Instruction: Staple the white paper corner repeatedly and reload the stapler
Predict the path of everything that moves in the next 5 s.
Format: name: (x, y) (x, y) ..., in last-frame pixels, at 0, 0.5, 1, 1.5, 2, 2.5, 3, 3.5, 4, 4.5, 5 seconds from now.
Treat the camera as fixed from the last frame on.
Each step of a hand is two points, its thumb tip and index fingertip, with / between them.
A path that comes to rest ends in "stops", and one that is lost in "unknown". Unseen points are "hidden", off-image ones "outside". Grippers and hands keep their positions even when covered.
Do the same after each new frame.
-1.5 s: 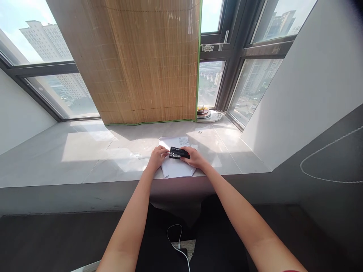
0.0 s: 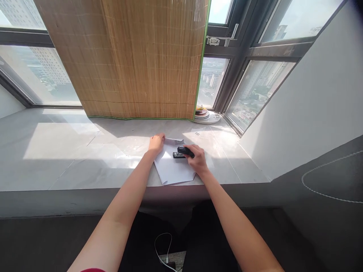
black stapler with orange button: (184, 153) (194, 149) (192, 149) (191, 150) stops
left hand: (162, 140)/(166, 140) (163, 141)/(166, 139) (181, 159)/(185, 155) (183, 164)/(188, 158) stops
right hand: (187, 154)/(184, 147) (197, 152)/(194, 143) (191, 147)/(190, 143) (193, 146)/(190, 144) (193, 147)/(189, 145) stops

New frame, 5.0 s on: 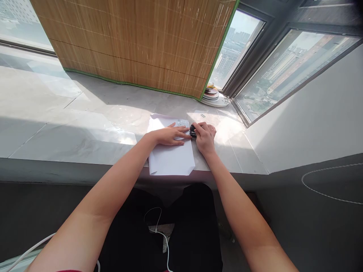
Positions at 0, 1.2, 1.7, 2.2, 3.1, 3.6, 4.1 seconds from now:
black stapler with orange button: (194, 131) (202, 128) (199, 126) (173, 129) (169, 128) (201, 136) (203, 138)
stack of white paper: (171, 150) (171, 150) (171, 150) (168, 147) (168, 145) (199, 149) (201, 149)
left hand: (184, 144)/(192, 140) (184, 143)/(191, 135) (157, 116)/(160, 110) (126, 123)/(119, 116) stops
right hand: (198, 129)/(190, 125) (207, 130)/(207, 122) (205, 132)/(205, 124) (179, 134)/(180, 128) (170, 136)/(170, 126) (201, 142)/(201, 137) (225, 143)/(223, 150)

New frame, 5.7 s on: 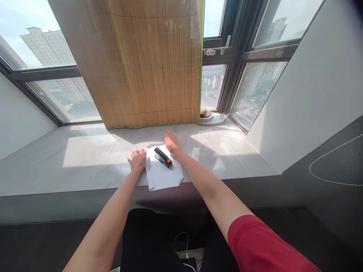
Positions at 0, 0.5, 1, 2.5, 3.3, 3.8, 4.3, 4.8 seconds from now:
black stapler with orange button: (163, 157) (164, 157) (164, 157) (193, 150) (190, 154) stops
stack of white paper: (163, 167) (165, 167) (165, 167) (190, 162) (187, 162) stops
left hand: (143, 151)/(144, 150) (145, 152)/(145, 151) (146, 152)/(145, 151) (177, 159)/(178, 158) (178, 160)/(176, 156) (178, 161)/(174, 153) (167, 150)/(169, 149) (170, 151)/(176, 148)
right hand: (168, 139)/(167, 137) (213, 144)/(215, 145) (208, 142)/(208, 147) (196, 154)/(196, 149) (198, 149)/(197, 151) (201, 148)/(199, 154) (193, 156)/(193, 153) (199, 155)/(193, 155)

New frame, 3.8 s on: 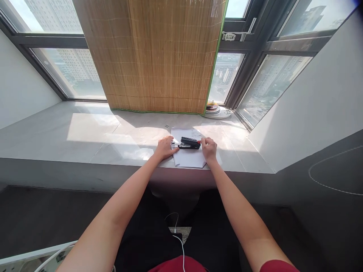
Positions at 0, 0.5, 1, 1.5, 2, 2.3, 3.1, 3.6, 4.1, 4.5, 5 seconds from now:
strip of silver staples: (167, 126) (167, 126) (167, 126) (167, 126) (167, 126) (167, 126) (167, 126) (167, 126) (167, 126) (168, 129) (170, 133)
strip of silver staples: hidden hidden hidden (172, 147) (165, 146) (164, 147) (173, 135) (216, 125) stops
left hand: (177, 149)/(175, 141) (169, 137)/(170, 136) (171, 138)/(177, 136) (169, 138)/(176, 136) (159, 141)/(166, 135) (158, 142)/(167, 135) (153, 136)/(160, 133) (159, 144)/(153, 139) (159, 144)/(153, 139) (165, 132)/(167, 126) (168, 135)/(171, 134)
right hand: (202, 139)/(198, 144) (193, 145)/(193, 142) (199, 145)/(193, 144) (198, 143)/(197, 141) (194, 145)/(197, 142) (188, 145)/(186, 147) (180, 137)/(177, 139) (216, 127)/(215, 128) (215, 141)/(214, 142) stops

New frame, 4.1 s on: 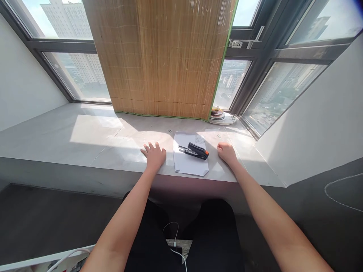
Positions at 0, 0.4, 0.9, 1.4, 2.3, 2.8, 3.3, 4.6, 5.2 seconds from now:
strip of silver staples: (170, 131) (172, 134) (174, 138) (180, 141) (185, 149) hidden hidden hidden hidden
left hand: (161, 148)/(156, 144) (168, 137)/(171, 131) (171, 141)/(175, 139) (178, 143)/(182, 140) (185, 151)/(187, 151) (184, 151)/(186, 151) (182, 145)/(182, 147) (184, 151)/(185, 152) (185, 152)/(185, 149)
right hand: (220, 148)/(219, 149) (220, 148)/(218, 151) (219, 148)/(217, 149) (195, 154)/(195, 148) (196, 154)/(195, 148) (196, 154)/(195, 148) (196, 154)/(195, 148) (197, 154)/(195, 148) (198, 156)/(197, 151)

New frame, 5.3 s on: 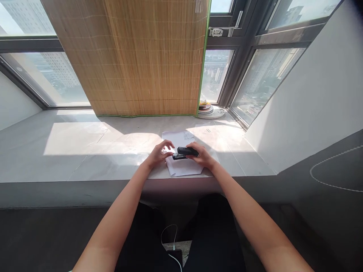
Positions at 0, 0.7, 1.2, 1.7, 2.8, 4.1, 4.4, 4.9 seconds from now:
black stapler with orange button: (186, 153) (191, 147) (204, 139) (204, 139) (203, 140) stops
left hand: (175, 154)/(173, 149) (174, 150)/(171, 150) (175, 148)/(174, 149) (177, 132)/(178, 133) (194, 146)/(195, 136) (197, 151)/(199, 139) stops
right hand: (187, 156)/(186, 151) (192, 148)/(191, 143) (206, 141)/(206, 136) (206, 141)/(206, 136) (200, 138)/(198, 135) (201, 139)/(197, 136) (201, 141)/(195, 138) (200, 141)/(193, 138)

